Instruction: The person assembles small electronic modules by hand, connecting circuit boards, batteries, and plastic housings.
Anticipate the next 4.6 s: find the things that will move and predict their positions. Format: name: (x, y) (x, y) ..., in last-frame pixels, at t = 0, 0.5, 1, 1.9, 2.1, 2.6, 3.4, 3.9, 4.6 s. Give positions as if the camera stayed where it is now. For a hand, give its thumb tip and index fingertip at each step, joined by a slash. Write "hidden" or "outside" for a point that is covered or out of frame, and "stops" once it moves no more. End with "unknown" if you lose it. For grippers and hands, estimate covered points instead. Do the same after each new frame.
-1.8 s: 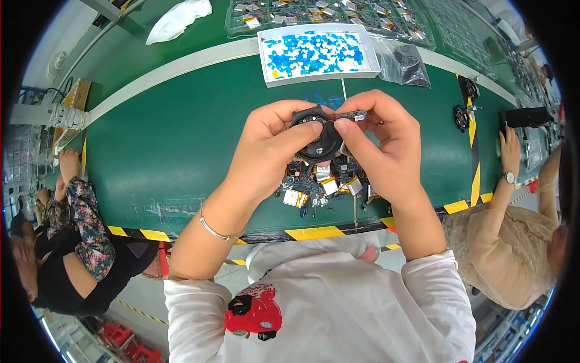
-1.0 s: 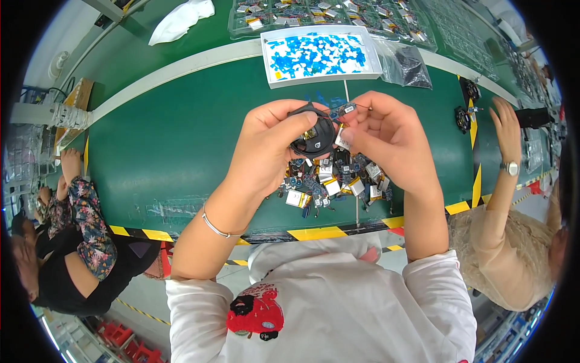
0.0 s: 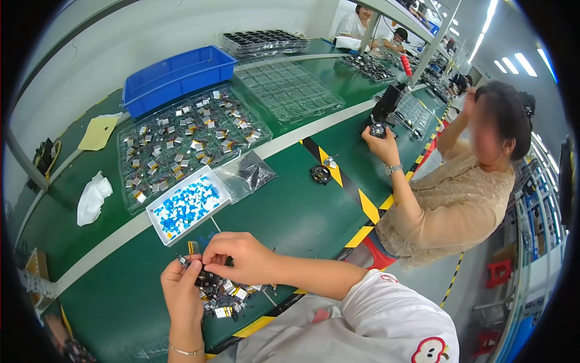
round black plastic housing with circuit board: (199, 270) (203, 283) (193, 277) (200, 283) (201, 282) (203, 273) (203, 273) (192, 276) (288, 203)
left hand: (198, 261)/(199, 260) (197, 268)/(197, 265) (192, 257)/(193, 256) (197, 258)/(201, 258) (197, 262)/(201, 257) (200, 275)/(203, 247) (205, 272)/(203, 247) (193, 263)/(197, 255) (200, 288)/(203, 275)
right hand: (210, 267)/(208, 262) (212, 270)/(209, 266) (231, 227)/(226, 225) (214, 265)/(208, 259) (217, 262)/(211, 257) (220, 260)/(214, 255) (218, 261)/(210, 260) (218, 249)/(212, 249) (300, 185)/(300, 182)

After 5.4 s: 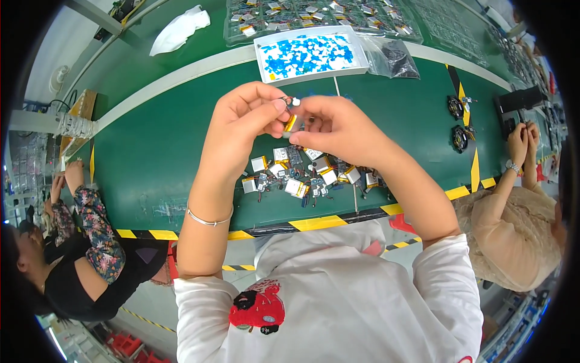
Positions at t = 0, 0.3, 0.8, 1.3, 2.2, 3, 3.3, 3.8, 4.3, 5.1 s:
small circuit board with wired silver battery: (290, 116) (268, 106) (303, 115) (309, 117) (313, 123) (313, 124) (305, 121) (286, 112) (277, 105) (279, 96)
clear plastic bag of small black parts: (392, 58) (392, 58) (392, 58) (392, 58) (392, 58) (392, 58) (392, 58) (380, 51) (395, 55) (382, 45)
small circuit board with wired silver battery: (310, 126) (304, 146) hidden hidden hidden hidden hidden hidden hidden hidden
left hand: (280, 102)/(284, 102) (252, 89)/(262, 86) (292, 107)/(300, 101) (308, 118)/(309, 117) (314, 128)/(315, 125) (313, 130)/(313, 126) (306, 124)/(305, 120) (284, 104)/(283, 101) (269, 97)/(257, 94) (268, 99)/(270, 87)
right hand: (296, 143)/(290, 123) (306, 155)/(302, 146) (318, 130)/(311, 112) (324, 117)/(321, 107) (323, 116)/(314, 109) (327, 120)/(327, 116) (321, 96)/(323, 90) (372, 54)/(372, 50) (382, 68)/(379, 61) (398, 57)/(388, 46)

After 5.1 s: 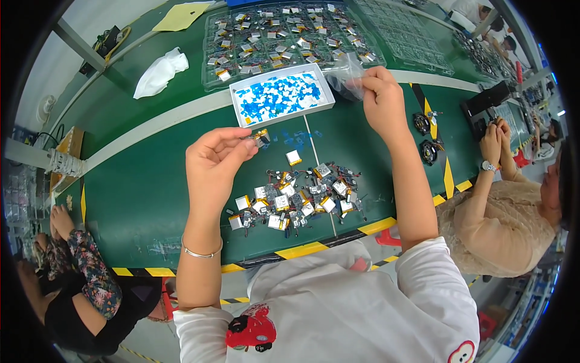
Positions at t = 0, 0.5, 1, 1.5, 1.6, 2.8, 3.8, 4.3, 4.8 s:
small circuit board with wired silver battery: (257, 139) (261, 143) (265, 144) (270, 146) (270, 144) (280, 151) (275, 146) (276, 149) (281, 153)
clear plastic bag of small black parts: (349, 78) (363, 86) (361, 90) (346, 92) (351, 91) stops
left hand: (248, 143)/(249, 131) (248, 142)/(250, 136) (255, 141)/(261, 136) (268, 151)/(266, 142) (270, 154)/(267, 142) (282, 163)/(273, 150) (281, 158)/(272, 144) (281, 157)/(270, 144) (281, 158)/(278, 147)
right hand: (365, 87)/(354, 78) (359, 89)/(355, 80) (356, 93)/(359, 89) (354, 100)/(352, 95) (336, 118)/(332, 112) (301, 159)/(292, 153) (299, 159)/(291, 153) (296, 157)/(291, 153) (296, 156)/(293, 158)

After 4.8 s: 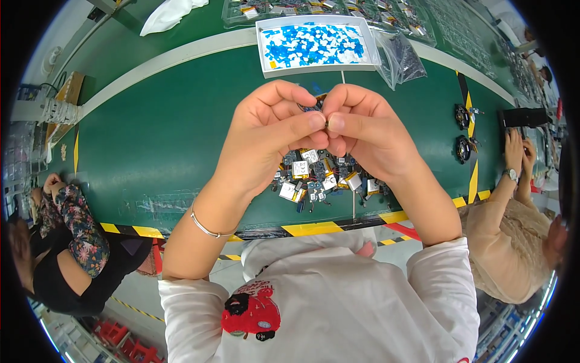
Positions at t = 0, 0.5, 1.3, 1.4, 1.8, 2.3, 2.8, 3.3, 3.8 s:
small circuit board with wired silver battery: (314, 109) (316, 114) (310, 118) (311, 117) (316, 110) (311, 128) (331, 139) (308, 102) (317, 110)
left hand: (314, 116)/(310, 101) (312, 114)/(315, 100) (296, 121)/(292, 111) (297, 120)/(295, 110) (299, 127)/(300, 115) (308, 144)/(306, 130) (327, 147)/(327, 136) (275, 90)/(303, 95) (293, 116)/(306, 103)
right hand: (335, 117)/(329, 117) (332, 132)/(330, 120) (320, 137)/(326, 119) (322, 134)/(326, 117) (326, 126)/(333, 116) (324, 132)/(332, 124) (353, 131)/(356, 127) (351, 98)/(354, 96) (350, 118)/(352, 112)

